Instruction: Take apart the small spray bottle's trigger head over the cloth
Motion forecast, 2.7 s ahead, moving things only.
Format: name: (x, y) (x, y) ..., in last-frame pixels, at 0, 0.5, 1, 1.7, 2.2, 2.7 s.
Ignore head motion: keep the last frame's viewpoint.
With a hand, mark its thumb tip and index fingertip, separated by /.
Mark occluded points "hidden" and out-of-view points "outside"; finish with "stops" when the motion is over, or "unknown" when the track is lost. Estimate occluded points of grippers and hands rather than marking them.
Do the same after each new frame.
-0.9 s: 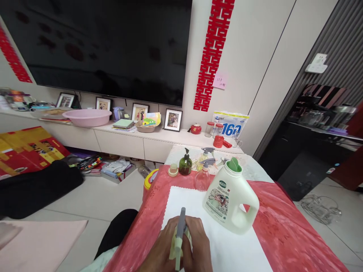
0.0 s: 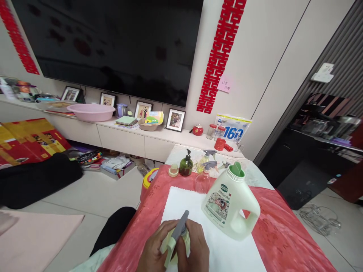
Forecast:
left hand: (177, 245)/(180, 223) (178, 242)/(182, 224) (177, 245)/(181, 226) (177, 244)/(181, 226) (177, 244)/(180, 226) (176, 244)/(180, 231)

